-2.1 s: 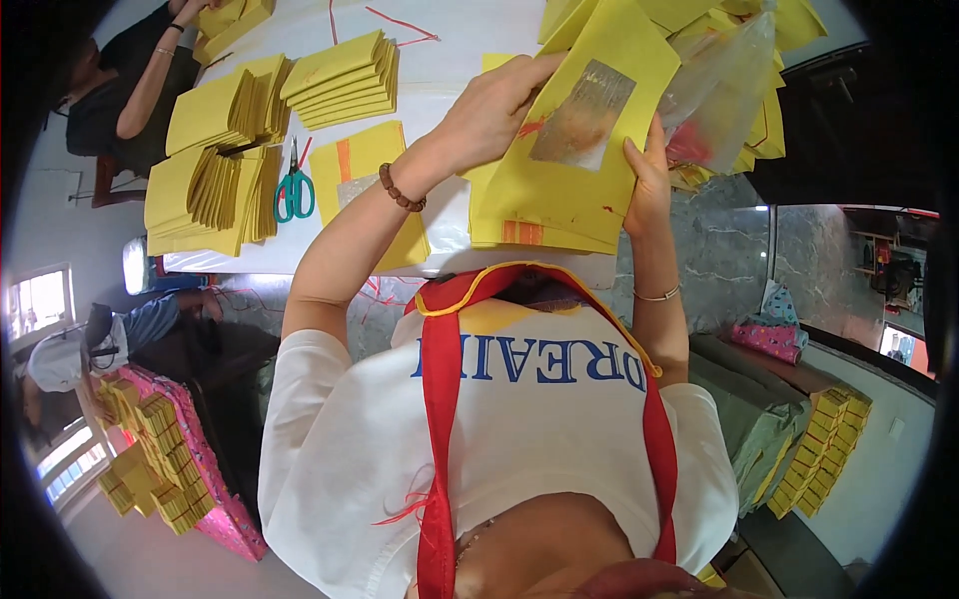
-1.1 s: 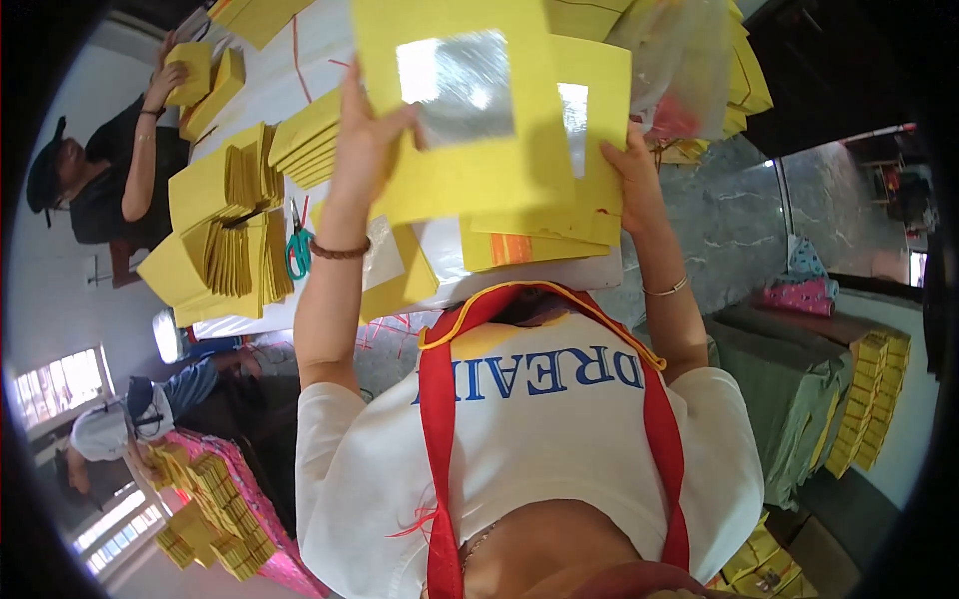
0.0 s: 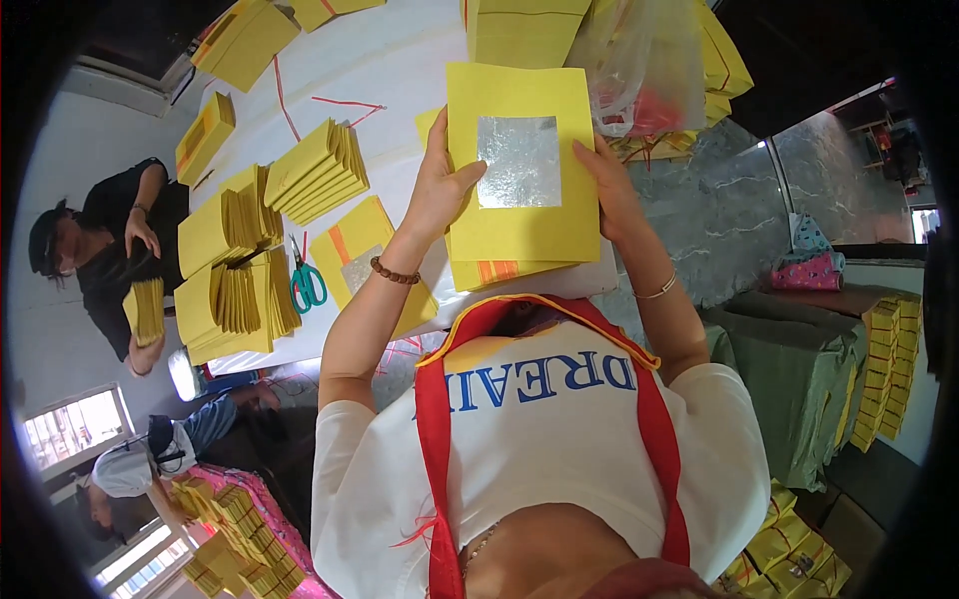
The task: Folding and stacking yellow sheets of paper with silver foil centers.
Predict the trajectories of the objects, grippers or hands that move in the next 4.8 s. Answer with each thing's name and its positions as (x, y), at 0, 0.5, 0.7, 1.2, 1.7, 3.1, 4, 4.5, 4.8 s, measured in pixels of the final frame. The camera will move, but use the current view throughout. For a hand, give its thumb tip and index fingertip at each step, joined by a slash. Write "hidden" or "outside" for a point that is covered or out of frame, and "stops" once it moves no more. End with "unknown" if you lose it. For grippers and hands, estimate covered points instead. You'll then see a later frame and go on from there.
thin sheaf of yellow foil paper: (520, 162) (519, 162) (522, 162) (521, 158) (533, 140) (512, 220) (503, 184) stops
left hand: (483, 168)/(456, 108) (484, 168)/(451, 110) (485, 166)/(452, 110) (481, 160)/(448, 110) (488, 153)/(483, 124) (474, 245)/(485, 222) (467, 206)/(466, 198) (464, 207)/(455, 199) (464, 201)/(445, 179)
right hand: (577, 141)/(562, 128) (572, 147)/(562, 130) (572, 148)/(562, 131) (574, 149)/(564, 130) (592, 141)/(583, 116) (573, 237)/(559, 203) (561, 203)/(554, 171) (554, 198)/(549, 182) (552, 192)/(546, 179)

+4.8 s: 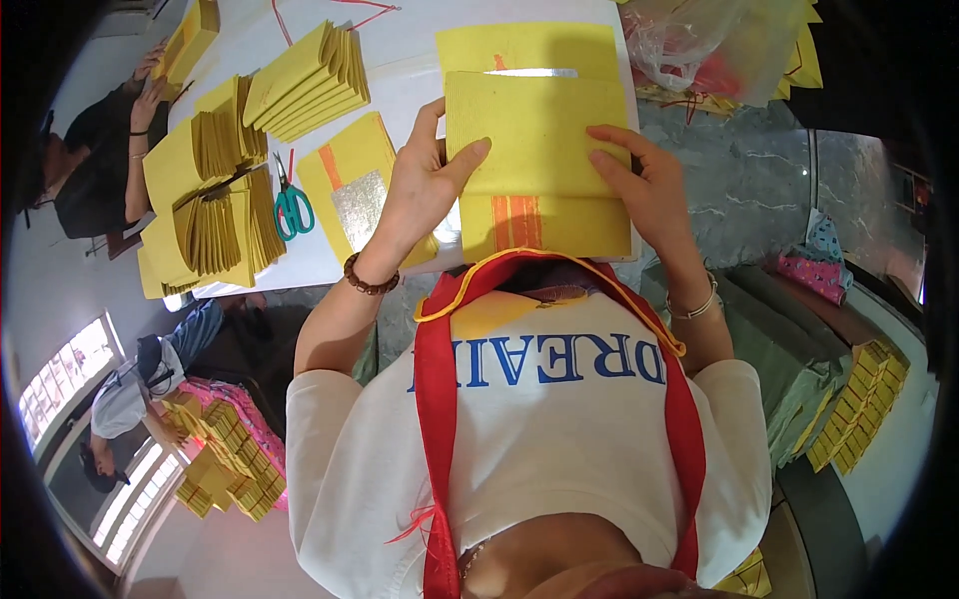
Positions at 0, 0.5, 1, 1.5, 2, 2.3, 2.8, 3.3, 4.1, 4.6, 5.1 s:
thin sheaf of yellow foil paper: (536, 135) (547, 135) (547, 133) (550, 134) (526, 129) (525, 132) (499, 96) (295, 55) (313, 55) (307, 63) (319, 61)
yellow foil sheet with orange stripe: hidden hidden hidden hidden hidden hidden (520, 178) (499, 95) (549, 53) (523, 66) (519, 67)
left hand: (487, 146)/(466, 110) (485, 134)/(456, 70) (560, 230)/(585, 159) (563, 202)/(561, 146) (553, 197)/(561, 155) (549, 186)/(557, 147) (488, 136)/(513, 101) (285, 78)/(290, 54) (311, 71)/(314, 67) (319, 93)/(324, 69) (312, 82)/(277, 63)
right hand: (598, 156)/(593, 136) (599, 156)/(594, 136) (599, 166)/(597, 142) (564, 247)/(558, 191) (573, 232)/(564, 186) (621, 192)/(623, 133) (721, 152)/(696, 98) (392, 124)/(389, 70) (556, 84)/(554, 35) (550, 83)/(550, 37) unknown

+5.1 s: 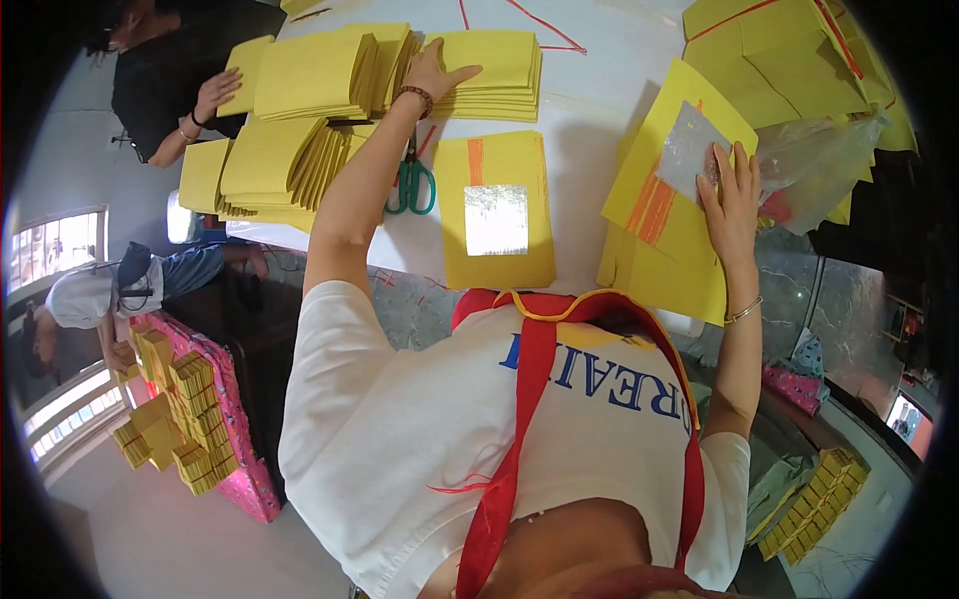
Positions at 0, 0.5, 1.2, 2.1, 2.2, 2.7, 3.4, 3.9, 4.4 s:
thin sheaf of yellow foil paper: (487, 57) (495, 52) (472, 45) (472, 45) (472, 45) (472, 45) (472, 45) (472, 45) (482, 52)
stack of folded yellow papers: (487, 81) (487, 81) (487, 81) (487, 81) (487, 81) (487, 81) (487, 81) (468, 72) (483, 77)
thick stack of yellow foil sheets: (659, 255) (659, 255) (659, 255) (659, 255) (659, 255) (698, 238) (673, 222) stops
yellow foil sheet with orange stripe: (685, 159) (685, 159) (688, 172) (697, 220) (689, 215) (687, 214) (681, 210) (701, 201) (701, 201)
left hand: (476, 72)/(440, 35) (492, 69)/(487, 54) (640, 185)/(652, 154) (646, 245)/(657, 222) (644, 240)/(652, 218) (611, 171)/(621, 167) (610, 173)/(612, 169) (399, 37)/(374, 44) (455, 65)/(438, 69)

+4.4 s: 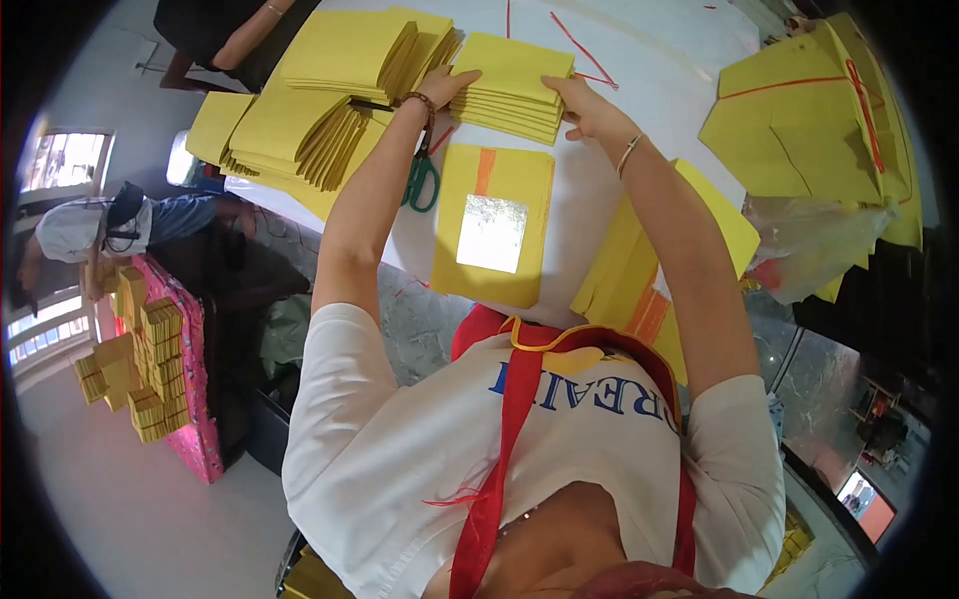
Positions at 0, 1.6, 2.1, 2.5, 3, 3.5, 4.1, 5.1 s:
stack of folded yellow papers: (508, 90) (631, 105) (649, 80) (656, 84) (643, 103) (628, 93) stops
left hand: (483, 73)/(466, 73) (596, 131)/(593, 80) (619, 89)/(596, 55) (633, 111)/(606, 39) (612, 114)/(598, 41) (597, 115)/(593, 57) (599, 130)/(592, 86) (593, 123)/(587, 85)
right hand: (535, 77)/(554, 80) (663, 145)/(674, 97) (673, 107)/(666, 83) (682, 114)/(673, 92) (666, 137)/(670, 100) (656, 122)/(657, 73) (655, 136)/(681, 53) (659, 122)/(665, 58)

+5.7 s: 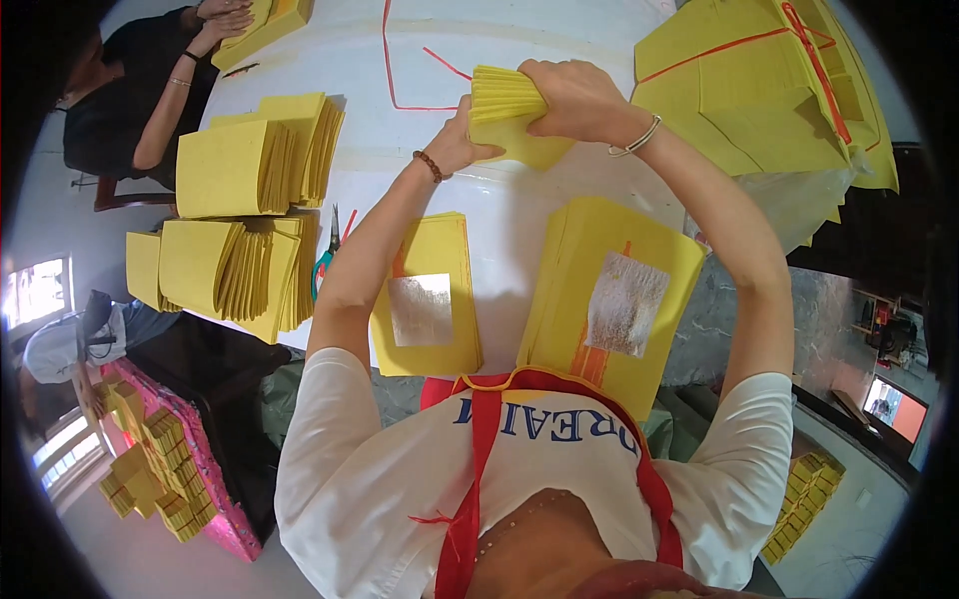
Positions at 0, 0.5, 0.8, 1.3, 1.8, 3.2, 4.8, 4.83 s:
stack of folded yellow papers: (520, 115) (534, 84) (552, 121) (557, 110) (540, 63) (568, 91) (594, 110) (595, 110)
left hand: (504, 153)/(490, 107) (506, 119)/(484, 63) (520, 151)/(476, 77) (516, 138)/(469, 65) (545, 115)/(519, 72) (575, 120)/(520, 59) (572, 118)/(542, 76) (574, 118)/(541, 77)
right hand: (542, 126)/(530, 74) (583, 91)/(581, 61) (583, 155)/(583, 108) (586, 148)/(579, 112) (577, 121)/(557, 98) (595, 76)/(569, 70) (626, 87)/(576, 85) (626, 87)/(576, 85)

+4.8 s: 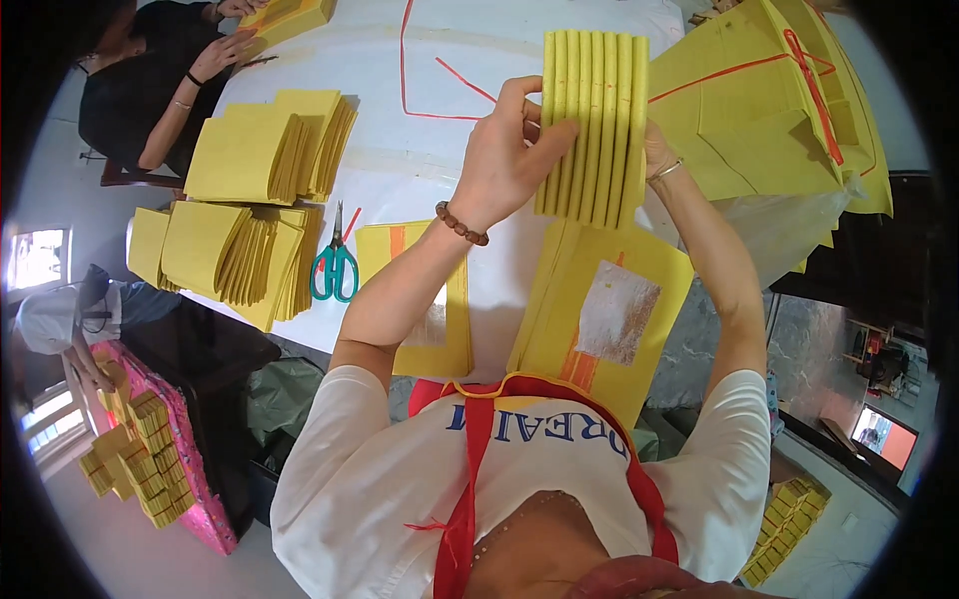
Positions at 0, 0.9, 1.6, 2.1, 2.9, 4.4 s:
stack of folded yellow papers: (593, 126) (570, 137) (605, 111) (578, 104) (516, 62) (525, 56)
red plastic string: (427, 115) (427, 115) (371, 84) (382, 102) stops
left hand: (573, 131)/(544, 91) (556, 134)/(520, 109) (432, 76)/(424, 71) (515, 63)/(514, 68) (486, 51)/(466, 59) (489, 50)/(471, 71)
right hand: (625, 106)/(578, 102) (593, 117)/(571, 106) (632, 104)/(613, 93) (597, 93)/(577, 90) (599, 77)/(590, 101) (562, 73)/(560, 85)

